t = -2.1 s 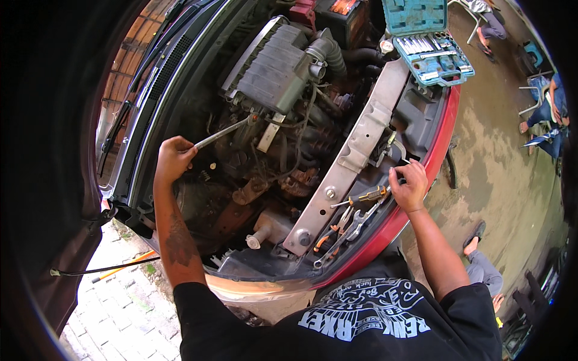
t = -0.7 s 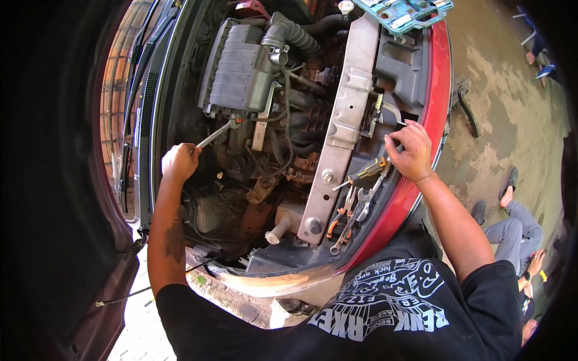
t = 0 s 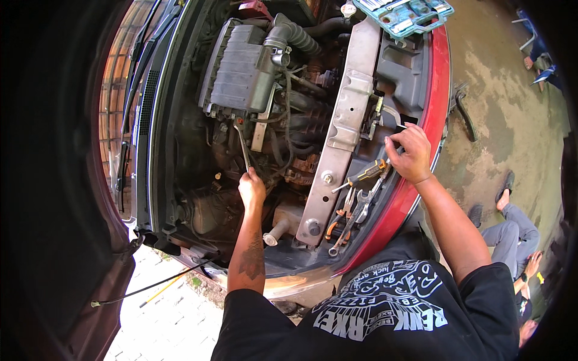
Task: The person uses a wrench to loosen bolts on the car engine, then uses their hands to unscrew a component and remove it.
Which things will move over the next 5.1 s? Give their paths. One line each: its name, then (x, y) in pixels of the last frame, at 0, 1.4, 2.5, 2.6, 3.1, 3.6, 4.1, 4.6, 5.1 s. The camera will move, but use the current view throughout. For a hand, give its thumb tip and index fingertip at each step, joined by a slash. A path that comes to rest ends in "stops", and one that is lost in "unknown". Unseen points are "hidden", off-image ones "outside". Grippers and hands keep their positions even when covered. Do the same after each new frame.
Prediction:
large silver combination wrench: (246, 156) (209, 137) (210, 141) (212, 144) (250, 152) (211, 153) (205, 141) (208, 146) (223, 155)
left hand: (250, 165)/(253, 176) (200, 147)/(190, 150) (203, 151)/(194, 156) (207, 154)/(199, 161) (257, 162)/(267, 174) (208, 163)/(202, 171) (194, 150)/(186, 156) (202, 156)/(195, 164) (221, 165)/(218, 174)

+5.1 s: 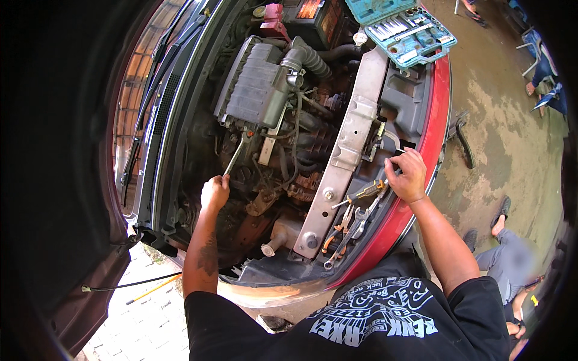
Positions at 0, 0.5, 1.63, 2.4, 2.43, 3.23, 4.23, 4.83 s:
large silver combination wrench: (231, 164) (245, 163) (224, 157) (221, 146) (221, 147) (264, 163) (220, 141) (225, 152)
left hand: (228, 174)/(224, 182) (240, 177)/(239, 185) (221, 166)/(213, 173) (213, 153)/(200, 163) (214, 154)/(201, 164) (273, 173)/(285, 185) (212, 147)/(195, 155) (218, 160)/(208, 173)

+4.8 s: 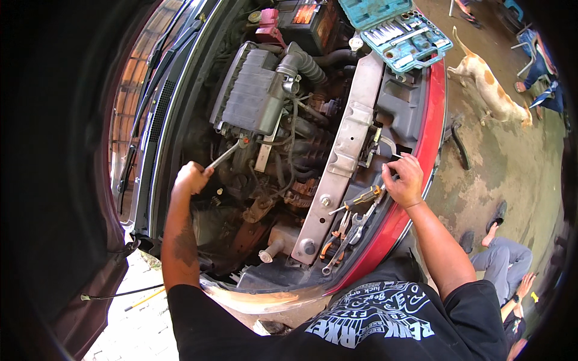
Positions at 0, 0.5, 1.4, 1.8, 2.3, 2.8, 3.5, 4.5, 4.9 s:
large silver combination wrench: (219, 160) (254, 171) (215, 150) (214, 153) (248, 170) (232, 172) (215, 149) (229, 173) (216, 157)
left hand: (213, 168)/(203, 181) (261, 181)/(270, 193) (206, 156)/(191, 166) (207, 159)/(194, 169) (251, 182)/(248, 191) (229, 184)/(223, 192) (208, 155)/(193, 165) (226, 187)/(218, 193) (208, 167)/(193, 170)

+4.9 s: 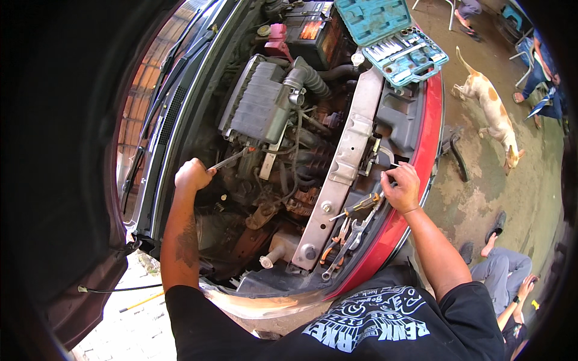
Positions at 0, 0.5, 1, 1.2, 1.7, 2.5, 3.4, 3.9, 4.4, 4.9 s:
large silver combination wrench: (223, 163) (222, 157) (228, 171) (245, 181) (227, 174) (226, 163) (223, 165) (222, 159) (254, 181) (227, 168)
left hand: (216, 172)/(200, 174) (214, 159)/(201, 170) (221, 181)/(215, 194) (245, 192)/(244, 205) (221, 185)/(212, 193) (220, 171)/(209, 183) (215, 172)/(203, 185) (216, 164)/(201, 174) (255, 191)/(256, 202) (222, 179)/(211, 189)

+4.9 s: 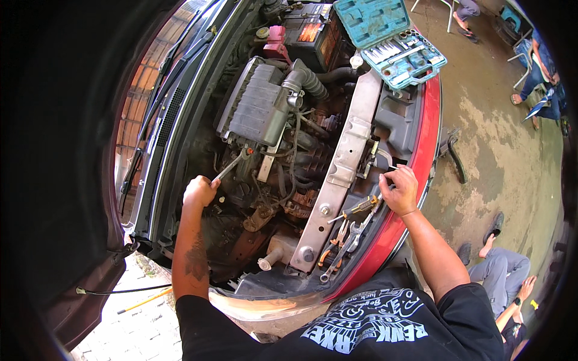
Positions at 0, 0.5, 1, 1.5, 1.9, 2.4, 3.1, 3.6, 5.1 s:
large silver combination wrench: (225, 171) (231, 177) (252, 183) (222, 169) (220, 156) (243, 181) (305, 228) (295, 248) (278, 263)
left hand: (220, 182)/(209, 191) (227, 187)/(221, 199) (254, 195)/(256, 207) (216, 175)/(203, 186) (212, 157)/(195, 169) (241, 193)/(239, 203) (305, 250)/(305, 256) (290, 263)/(280, 264) (276, 279)/(268, 283)
right hand: (383, 176)/(387, 179) (382, 176)/(387, 179) (383, 176)/(387, 178) (382, 175)/(387, 179) (382, 176)/(386, 179) (383, 175)/(388, 178) (384, 171)/(389, 172) (316, 213)/(315, 205) (263, 146)/(264, 138)

